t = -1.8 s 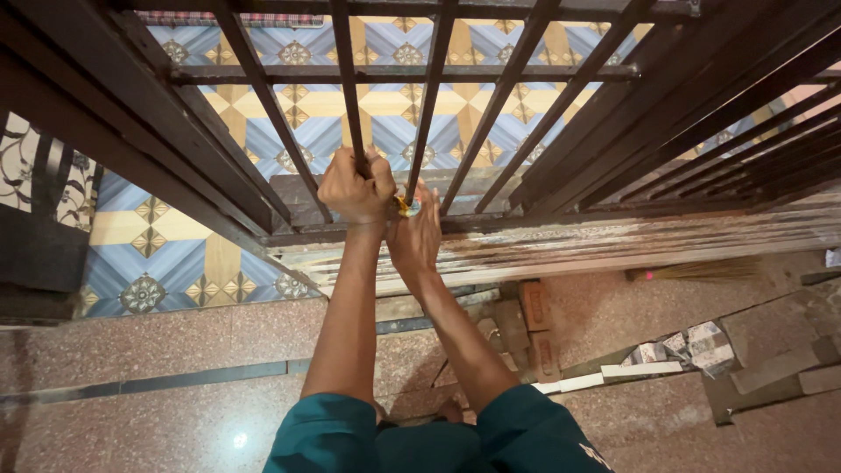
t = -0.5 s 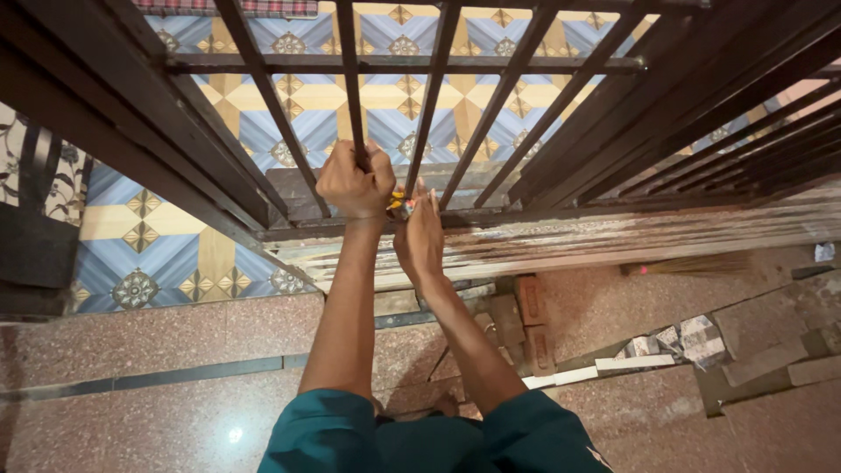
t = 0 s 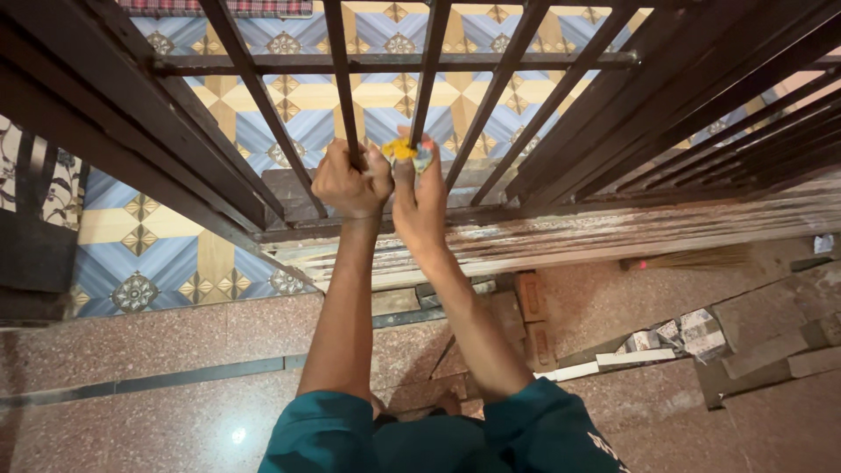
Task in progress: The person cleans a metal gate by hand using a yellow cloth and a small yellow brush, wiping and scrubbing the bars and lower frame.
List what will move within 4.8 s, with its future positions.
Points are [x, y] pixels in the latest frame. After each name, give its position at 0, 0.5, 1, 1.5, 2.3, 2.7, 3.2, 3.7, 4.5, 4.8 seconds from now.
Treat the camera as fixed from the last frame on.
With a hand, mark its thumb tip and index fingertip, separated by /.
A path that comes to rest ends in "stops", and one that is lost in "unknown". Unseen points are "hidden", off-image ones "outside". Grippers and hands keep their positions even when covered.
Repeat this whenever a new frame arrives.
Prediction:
yellow cloth with multicolored print: [406, 151] [400, 152] [410, 148] [398, 174] [357, 201] [350, 182] [370, 119] [375, 196] [377, 104] [381, 154]
left hand: [373, 141]/[360, 150] [398, 158]/[344, 140] [394, 151]/[386, 149] [390, 159]/[371, 162] [362, 187]/[346, 190] [361, 174]/[330, 158] [361, 124]/[336, 91] [367, 202]/[353, 184] [371, 122]/[348, 77] [374, 168]/[360, 143]
right hand: [403, 156]/[402, 132] [403, 156]/[391, 144] [397, 157]/[404, 126] [464, 134]/[480, 121] [464, 124]/[459, 127] [460, 127]/[455, 132] [465, 127]/[460, 130] stops

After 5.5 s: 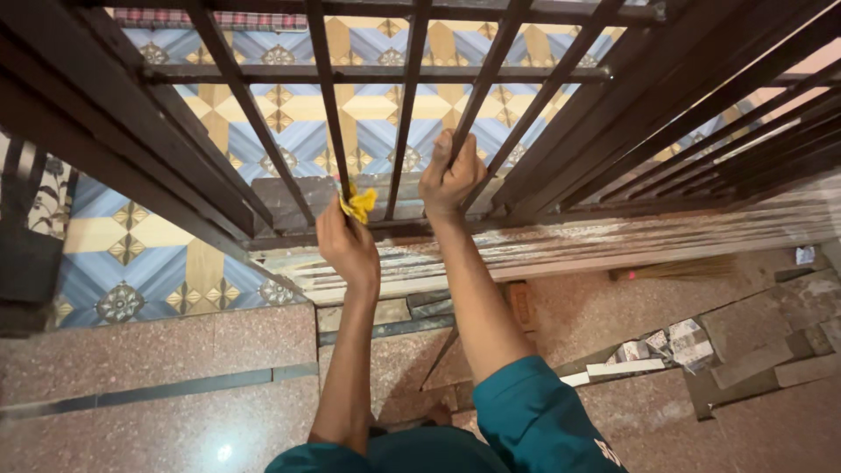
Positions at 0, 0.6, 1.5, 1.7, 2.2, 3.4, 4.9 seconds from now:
yellow cloth with multicolored print: [357, 202] [358, 139] [367, 211] [366, 206] [357, 124] [361, 232] [392, 227]
left hand: [351, 207]/[336, 187] [358, 153]/[334, 116] [351, 224]/[342, 200] [357, 224]/[347, 198] [347, 143]/[329, 96] [355, 243]/[348, 229] [380, 232]/[377, 219]

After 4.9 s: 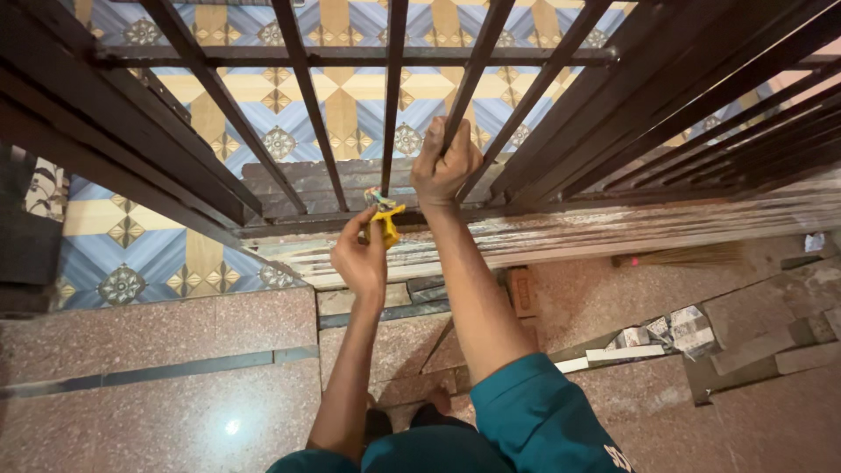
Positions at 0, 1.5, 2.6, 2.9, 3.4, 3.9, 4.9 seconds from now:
yellow cloth with multicolored print: [385, 217] [381, 173] [379, 193] [382, 167] [385, 101] [383, 174] [375, 116]
left hand: [372, 222]/[369, 209] [363, 173]/[357, 148] [385, 199]/[369, 180] [387, 172]/[371, 146] [394, 109]/[371, 82] [388, 177]/[370, 165] [391, 121]/[383, 116]

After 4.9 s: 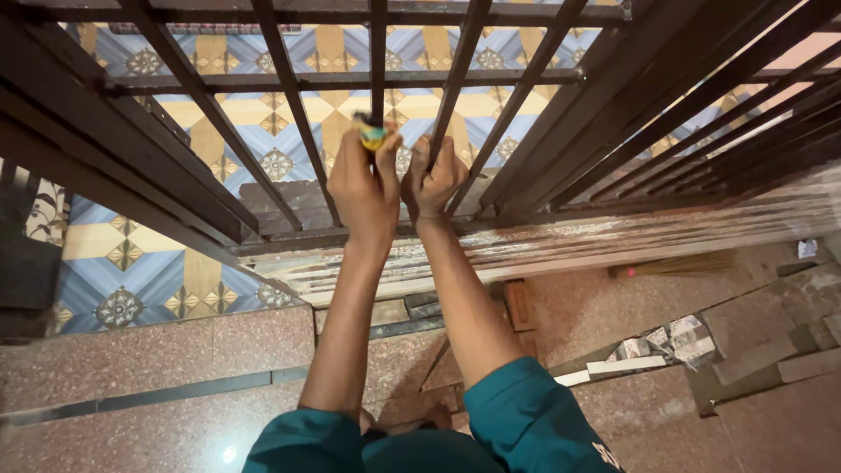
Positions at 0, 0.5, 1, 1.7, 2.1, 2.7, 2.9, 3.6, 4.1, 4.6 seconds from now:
yellow cloth with multicolored print: [372, 134] [379, 188] [378, 211] [371, 106] [374, 153] [377, 209] [376, 211] [370, 111] [375, 175] [375, 210]
left hand: [387, 138]/[380, 133] [391, 187]/[381, 185] [386, 213]/[374, 201] [388, 110]/[387, 104] [385, 155]/[382, 154] [384, 215]/[370, 204] [384, 215]/[375, 205] [383, 116]/[392, 107] [388, 177]/[387, 170] [378, 216]/[375, 199]

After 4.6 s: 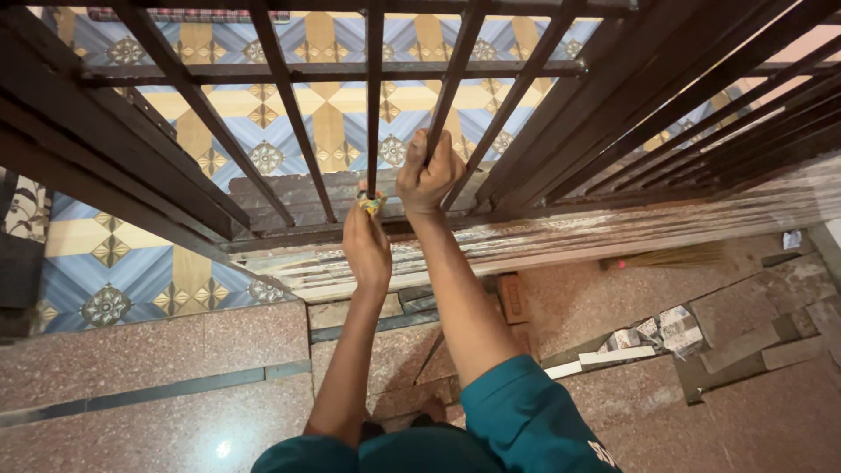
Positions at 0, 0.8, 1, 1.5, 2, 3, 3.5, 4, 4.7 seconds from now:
yellow cloth with multicolored print: [369, 205] [361, 211] [359, 205] [354, 222] [324, 217] [302, 121] [324, 188] [338, 214] [310, 130]
left hand: [373, 212]/[369, 194] [362, 221]/[359, 209] [364, 218]/[360, 208] [356, 224]/[343, 218] [330, 218]/[319, 209] [307, 119]/[274, 96] [330, 187]/[308, 177] [343, 215]/[325, 210] [314, 139]/[285, 125]

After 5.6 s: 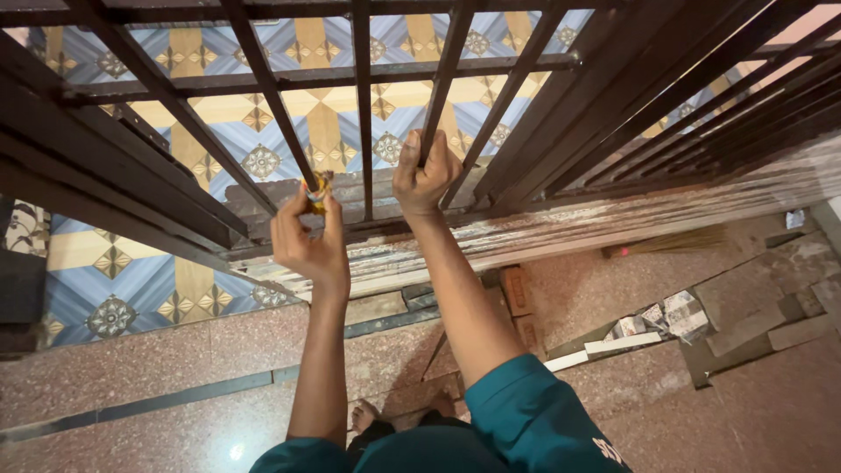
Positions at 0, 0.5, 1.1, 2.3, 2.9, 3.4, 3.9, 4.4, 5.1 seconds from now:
yellow cloth with multicolored print: [318, 192] [332, 221] [317, 189] [314, 190] [329, 221] [324, 209] [300, 133] [322, 200] [322, 211]
left hand: [326, 194]/[304, 191] [337, 224]/[319, 223] [321, 187]/[300, 181] [322, 183]/[300, 184] [336, 219]/[318, 219] [332, 209]/[312, 208] [297, 143]/[270, 130] [314, 207]/[304, 185] [321, 220]/[309, 203]

